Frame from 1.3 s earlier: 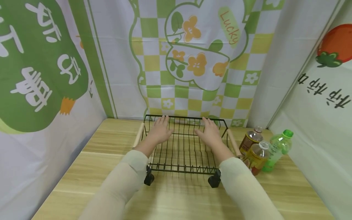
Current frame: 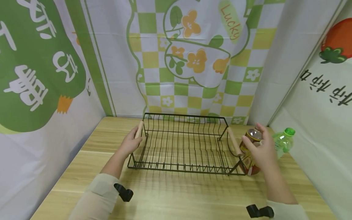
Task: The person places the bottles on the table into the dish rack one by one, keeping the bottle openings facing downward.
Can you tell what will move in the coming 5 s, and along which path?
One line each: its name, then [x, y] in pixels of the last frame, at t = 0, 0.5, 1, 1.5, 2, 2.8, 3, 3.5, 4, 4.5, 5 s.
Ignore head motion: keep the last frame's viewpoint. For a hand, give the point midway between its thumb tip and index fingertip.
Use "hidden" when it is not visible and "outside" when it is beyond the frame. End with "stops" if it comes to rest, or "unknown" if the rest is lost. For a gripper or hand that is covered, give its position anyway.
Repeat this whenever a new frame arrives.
bottle with yellow and red label: [252, 160] [252, 160] [257, 158] [256, 157] [257, 152] [252, 134] [249, 131] [235, 123] [216, 122] [202, 129] [192, 132]
left hand: [143, 130] [142, 131] [142, 131] [142, 132] [142, 132] [141, 132] [142, 132] [142, 133] [143, 130] [155, 122] [175, 123]
right hand: [251, 128] [265, 141] [264, 149] [263, 151] [264, 145] [256, 126] [253, 122] [236, 116] [218, 119] [202, 125] [193, 130]

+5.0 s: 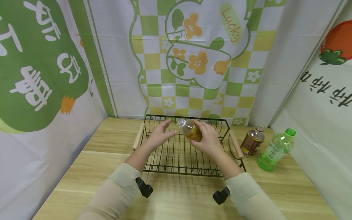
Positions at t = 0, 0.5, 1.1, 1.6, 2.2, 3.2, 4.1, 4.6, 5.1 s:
bottle with yellow and red label: [193, 132] [188, 135] [187, 136] [188, 134] [183, 126] [187, 122] [187, 123] [185, 122] [180, 120]
left hand: [176, 124] [185, 126] [185, 132] [184, 130] [176, 124] [180, 128] [183, 132] [159, 122] [144, 127]
right hand: [194, 130] [188, 134] [187, 136] [188, 133] [197, 129] [198, 127] [194, 124] [192, 122] [186, 119]

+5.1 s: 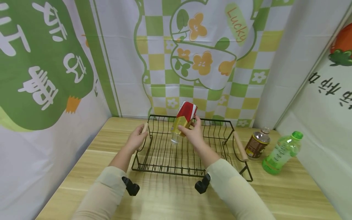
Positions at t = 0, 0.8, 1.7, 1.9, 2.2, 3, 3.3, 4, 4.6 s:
bottle with yellow and red label: [183, 121] [167, 125] [165, 127] stops
right hand: [189, 120] [172, 121] [169, 124] [169, 125] [170, 125] [172, 123] [175, 121] [197, 122] [223, 125]

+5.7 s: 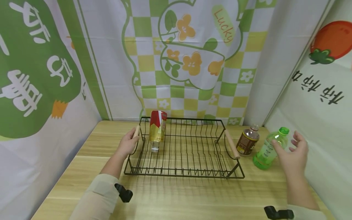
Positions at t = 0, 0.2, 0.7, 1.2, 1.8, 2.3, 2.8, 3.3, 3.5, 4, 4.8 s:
green plastic bottle: [270, 149] [270, 149] [270, 149] [271, 148] [270, 148] [266, 143] [262, 137] [251, 130] [246, 128] [234, 122] [210, 127]
right hand: [285, 135] [289, 138] [282, 141] [279, 140] [277, 138] [273, 133] [265, 127] [252, 120] [247, 117] [234, 112] [209, 121]

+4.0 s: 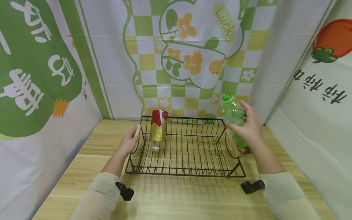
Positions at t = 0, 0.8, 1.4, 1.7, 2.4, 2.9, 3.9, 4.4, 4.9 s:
green plastic bottle: [235, 121] [211, 127] [199, 132] [193, 134] [193, 141] [193, 141] [185, 128] [187, 125] [190, 124]
right hand: [235, 111] [210, 120] [197, 129] [193, 133] [187, 139] [187, 140] [198, 132] [196, 133] [197, 129]

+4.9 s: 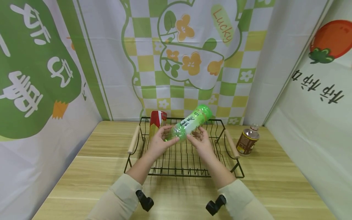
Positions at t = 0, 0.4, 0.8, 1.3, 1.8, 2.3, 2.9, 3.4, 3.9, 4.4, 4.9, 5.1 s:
green plastic bottle: [189, 125] [190, 125] [188, 124] [188, 122] [185, 121] [181, 122] [181, 125] stops
left hand: [179, 132] [182, 135] [181, 136] [158, 128] [139, 130] stops
right hand: [195, 129] [194, 128] [193, 127] [192, 125] [190, 123] [186, 125] [185, 127] [184, 128] [183, 128] [183, 128] [184, 127] [186, 125]

